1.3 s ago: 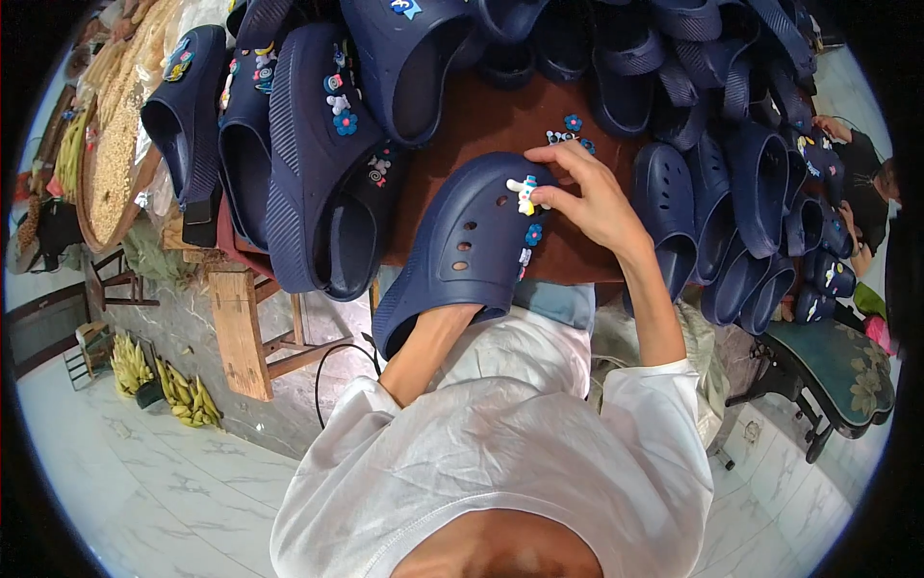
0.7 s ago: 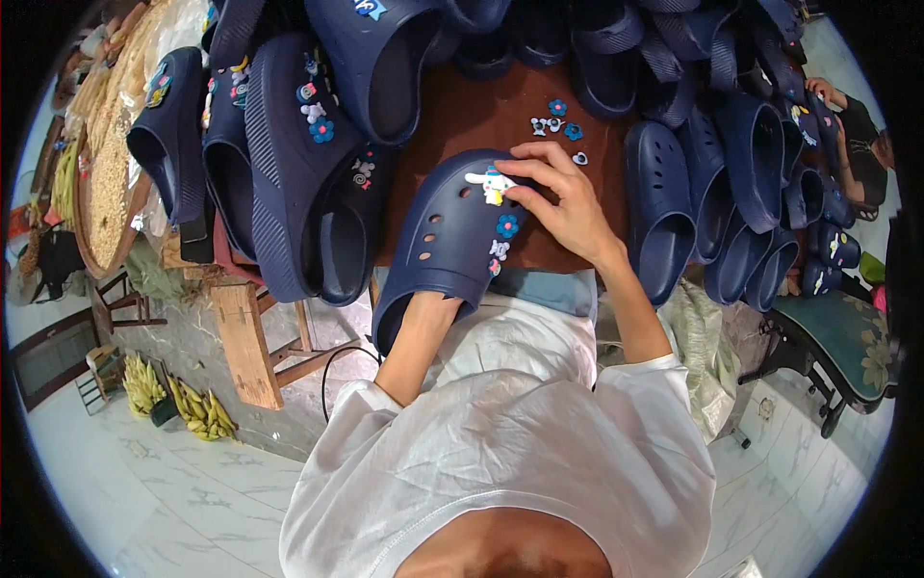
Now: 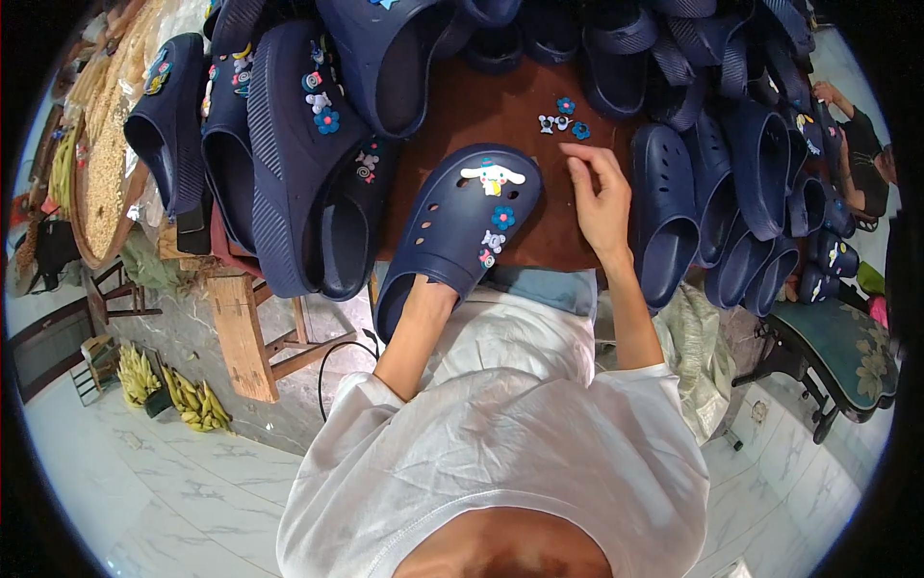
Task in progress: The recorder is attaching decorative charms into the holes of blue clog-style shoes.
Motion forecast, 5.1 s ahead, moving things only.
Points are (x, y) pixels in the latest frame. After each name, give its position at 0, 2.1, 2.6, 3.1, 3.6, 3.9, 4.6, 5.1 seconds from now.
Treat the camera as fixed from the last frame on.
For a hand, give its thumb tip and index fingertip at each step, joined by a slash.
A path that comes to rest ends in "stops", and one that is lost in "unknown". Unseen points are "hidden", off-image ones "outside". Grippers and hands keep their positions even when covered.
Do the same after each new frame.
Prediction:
small lavender heart charm: (562, 123) (562, 123) (562, 123) (562, 123) (562, 123) (564, 123) (510, 197) (518, 202)
right hand: (573, 163)/(565, 149) (530, 189)/(542, 156) (514, 179)/(516, 158) (544, 170)/(538, 154) (557, 153)/(547, 140) (566, 129)/(565, 115) (529, 213)/(524, 199) (530, 213)/(527, 198)

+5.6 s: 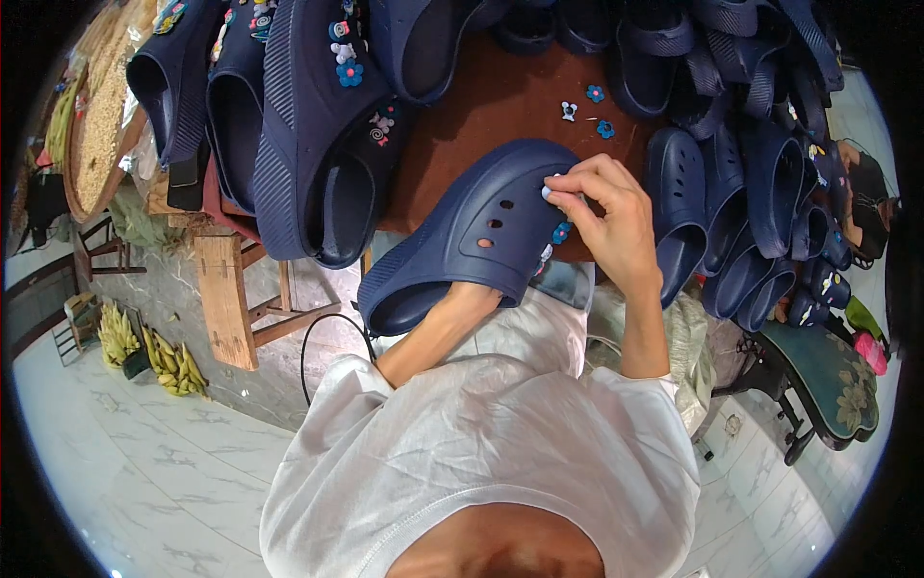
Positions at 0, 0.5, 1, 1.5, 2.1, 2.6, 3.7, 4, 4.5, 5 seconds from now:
navy clog with white puppy and flower charms: hidden hidden hidden (487, 210) (489, 209) (487, 209) (496, 212) (498, 209) (506, 214) (506, 212)
white long-eared puppy charm: hidden hidden hidden (562, 171) (570, 174) hidden hidden hidden (587, 185) (590, 186)
small lavender heart charm: hidden hidden hidden (569, 196) (577, 200) hidden hidden hidden (592, 210) (594, 211)
small lavender heart charm: (547, 192) (547, 193) (541, 176) (535, 163) (544, 165) hidden hidden hidden (562, 174) (564, 176)
small white bunny charm: (569, 111) (569, 111) (569, 111) (569, 111) (569, 109) (517, 173) (506, 186) stops
right hand: (554, 199)/(558, 186) (550, 190)/(560, 143) (523, 173)/(536, 129) (577, 113)/(582, 99) (574, 113)/(575, 108) (531, 182)/(531, 170) (531, 208)/(523, 196) (529, 206)/(522, 195) (604, 146)/(605, 120) (619, 132)/(614, 121)

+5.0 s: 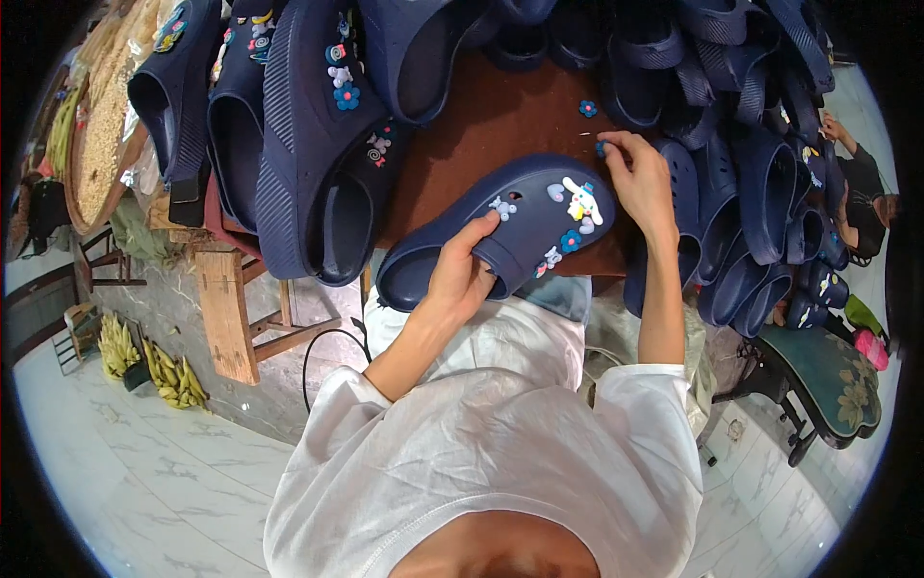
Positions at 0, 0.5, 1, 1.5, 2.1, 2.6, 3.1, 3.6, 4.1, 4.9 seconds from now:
navy clog with white puppy and flower charms: (501, 228) (487, 233) (478, 233) (492, 228) (489, 229) (486, 229) (481, 234) (485, 234) (497, 229) (540, 132)
white long-eared puppy charm: (582, 201) hidden hidden hidden (579, 186) (585, 192) (592, 199) (592, 204) (578, 182) (575, 114)
small lavender heart charm: (586, 225) hidden hidden hidden (586, 211) hidden hidden hidden hidden (591, 128)
small lavender heart charm: (556, 192) hidden hidden hidden (553, 178) hidden hidden hidden (555, 172) (550, 110)
small white bunny charm: (502, 208) (500, 208) (514, 214) (510, 203) (504, 191) (505, 194) (507, 198) (508, 202) (506, 180) (514, 130)
blue flower charm: (601, 147) (518, 199) (522, 201) (521, 190) (515, 181) (519, 185) (522, 190) (526, 192) (520, 172) (522, 116)
blue flower charm: (588, 108) (588, 108) (588, 108) (588, 108) (542, 161) (493, 217) (497, 219) (498, 220) (492, 186) (506, 139)
left hand: (492, 210)/(510, 205) (490, 212)/(506, 205) (508, 221)/(516, 211) (498, 206)/(513, 206) (463, 206)/(482, 201) (470, 218)/(484, 212) (481, 211)/(491, 211) (489, 215)/(493, 218) (470, 188)/(484, 189) (497, 147)/(502, 143)
right hand: (610, 146)/(606, 135) (528, 194)/(526, 184) (535, 196)/(536, 190) (539, 181)/(535, 172) (594, 117)/(589, 102) (513, 223)/(508, 209) (517, 236)/(511, 221) (522, 240)/(512, 222) (580, 234)/(585, 216) (564, 194)/(592, 161)

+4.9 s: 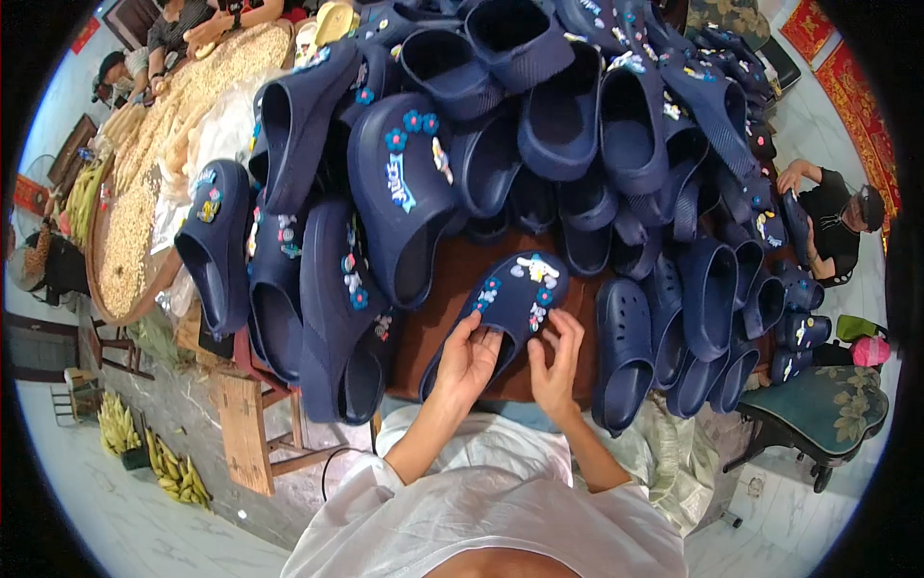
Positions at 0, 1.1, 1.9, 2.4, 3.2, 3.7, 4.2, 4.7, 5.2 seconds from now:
navy clog with white puppy and flower charms: (498, 315) (521, 310) (546, 331) (544, 338) (580, 349) (580, 349) (574, 364) (682, 370) (721, 323)
white long-eared puppy charm: (539, 269) (513, 253) (518, 254) (529, 256) (534, 260) (534, 260) (541, 269) (683, 265) hidden
small lavender heart charm: (550, 282) (530, 262) (536, 259) (549, 262) (553, 262) (553, 262) (557, 270) hidden hidden
small lavender heart charm: (517, 270) (493, 258) (503, 268) (515, 270) (521, 274) (521, 274) (525, 283) (672, 272) hidden
small white bunny charm: (488, 295) (470, 289) (491, 308) (506, 309) (508, 313) (510, 316) (516, 319) (658, 319) (720, 264)
blue flower charm: (492, 283) (472, 276) (488, 293) (503, 295) (508, 300) (512, 304) (513, 308) (657, 300) (717, 256)
blue flower charm: (481, 305) (466, 302) (493, 321) (506, 322) (507, 324) (508, 326) (516, 333) (658, 340) (723, 274)
plain navy clog: (707, 296) (707, 296) (712, 296) (722, 323) (492, 351) (451, 344) (443, 343) (482, 330) (481, 330)
left hand: (474, 314)/(478, 308) (515, 340)/(512, 324) (555, 362)/(542, 324) (545, 375)/(548, 353) (458, 365)/(461, 334) (428, 360)/(429, 347) (419, 364)/(422, 348) (458, 347)/(452, 315) (459, 343)/(450, 313)
right hand: (530, 344)/(550, 314) (615, 371)/(647, 353) (683, 326)/(709, 315) (701, 363)/(720, 368) (497, 455)/(510, 445) (558, 375)/(582, 347) (566, 373)/(577, 364) (649, 390)/(653, 371) (708, 331)/(696, 331)

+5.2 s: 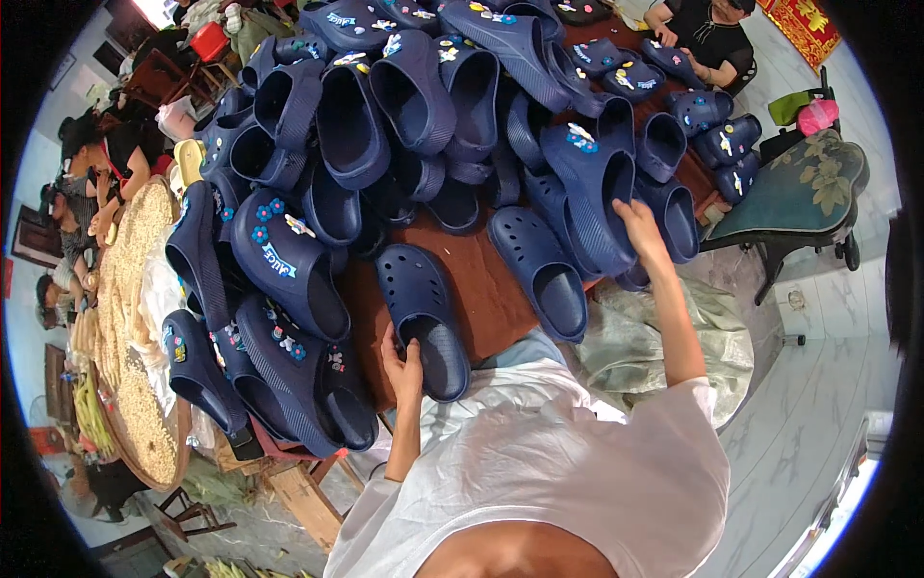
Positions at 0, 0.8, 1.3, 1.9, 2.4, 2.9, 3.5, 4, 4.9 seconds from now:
navy clog with white puppy and flower charms: (595, 191) (596, 168) (587, 158) (576, 159) stops
plain navy clog: (615, 124) (615, 124) (615, 124) (615, 124) (617, 119) (630, 116) (491, 285) (493, 304) (463, 303)
right hand: (614, 201)/(608, 208) (604, 179)/(596, 184) (586, 168)/(576, 172) (589, 177)/(591, 189) (613, 164)/(617, 143) (627, 152)/(645, 144) (534, 380)/(545, 370) (542, 379)/(539, 371) (562, 328)/(563, 323)

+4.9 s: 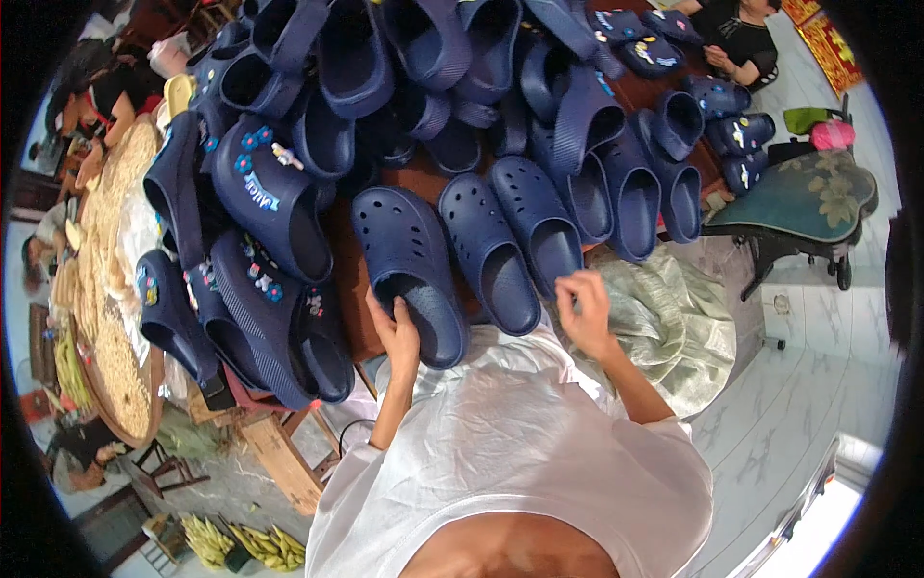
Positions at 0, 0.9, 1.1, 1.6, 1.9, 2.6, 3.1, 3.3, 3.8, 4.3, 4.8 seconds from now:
plain navy clog: (410, 275) (503, 231) (513, 232) (515, 219) stops
plain navy clog: (679, 124) (678, 121) (688, 121) (606, 162) (418, 264) (402, 268) (398, 278) (399, 273) (400, 275) (409, 275) (418, 251)
navy clog with Alice charm: (271, 198) (271, 198) (271, 198) (271, 198) (271, 198) (271, 198) (271, 198) (271, 198) (270, 196) (292, 222) (346, 269)
left hand: (398, 298)/(376, 277) (485, 245)/(462, 208) (499, 250)/(470, 208) (467, 261)/(454, 230) (387, 286)/(381, 266) (418, 299)/(387, 275) (401, 295)/(374, 270) (365, 273)/(345, 254) (288, 214)/(301, 196) (303, 274)/(309, 267) (340, 311)/(347, 308)
right hand: (557, 290)/(558, 285) (657, 136)/(677, 132) (668, 140)/(689, 139) (623, 285)/(651, 265) (475, 369)/(483, 354) (447, 345)/(441, 329) (381, 243)/(375, 216) (386, 253)/(383, 228) (405, 272)/(398, 241) (435, 257)/(415, 227) (444, 244)/(414, 215)

